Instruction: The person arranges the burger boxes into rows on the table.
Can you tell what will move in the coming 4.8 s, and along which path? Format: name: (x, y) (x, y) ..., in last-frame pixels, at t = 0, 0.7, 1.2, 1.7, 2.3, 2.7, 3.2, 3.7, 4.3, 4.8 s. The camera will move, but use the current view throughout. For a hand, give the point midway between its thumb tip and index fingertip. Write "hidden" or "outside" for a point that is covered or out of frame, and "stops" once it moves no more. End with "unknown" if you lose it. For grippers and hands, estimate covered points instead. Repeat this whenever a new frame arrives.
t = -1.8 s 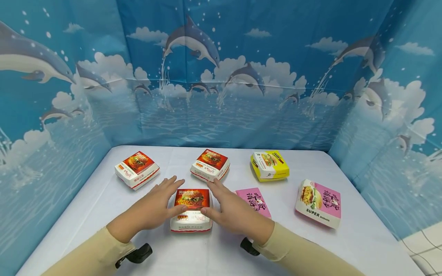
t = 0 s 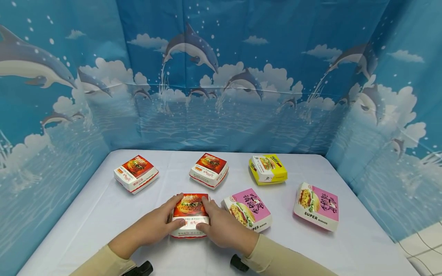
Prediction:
red and white burger box: (190, 215) (185, 215) (174, 215) (162, 217) (157, 217) stops
left hand: (192, 208) (188, 208) (178, 207) (166, 208) (160, 209) stops
right hand: (205, 212) (200, 212) (190, 212) (178, 212) (174, 213) stops

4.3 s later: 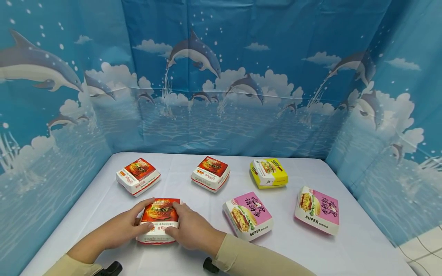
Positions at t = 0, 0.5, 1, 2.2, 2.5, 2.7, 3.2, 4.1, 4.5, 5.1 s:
left hand: (162, 212) (162, 212) (157, 203) (135, 170) (135, 171) (136, 172) (137, 174) (141, 174) stops
right hand: (175, 217) (176, 217) (179, 207) (174, 169) (167, 169) (163, 170) (163, 174) stops

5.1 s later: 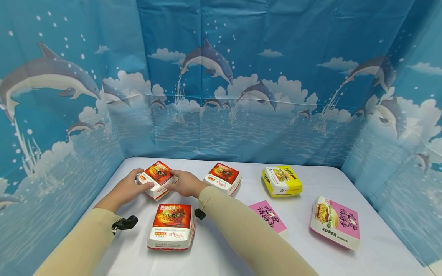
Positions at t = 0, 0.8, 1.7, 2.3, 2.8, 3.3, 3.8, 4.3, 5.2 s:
red and white burger box: (157, 180) (164, 178) (173, 182) (174, 183) (174, 183) (175, 183) stops
left hand: (155, 177) (163, 175) (170, 180) (172, 181) stops
right hand: (173, 179) (182, 175) (189, 176) (189, 178) (189, 179) stops

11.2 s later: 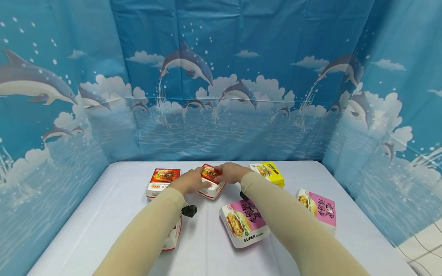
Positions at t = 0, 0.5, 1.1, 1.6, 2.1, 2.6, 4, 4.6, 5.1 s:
right hand: (220, 174) (220, 175) (221, 175) (221, 176) (221, 177) (222, 178) (223, 179) stops

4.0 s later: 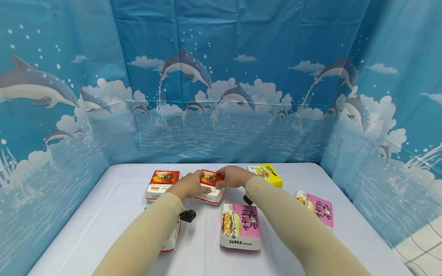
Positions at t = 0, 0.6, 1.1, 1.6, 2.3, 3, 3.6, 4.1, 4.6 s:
left hand: (214, 182) (213, 182) (211, 182) (211, 183) (211, 183) (213, 174) (227, 183) (237, 204) (243, 218)

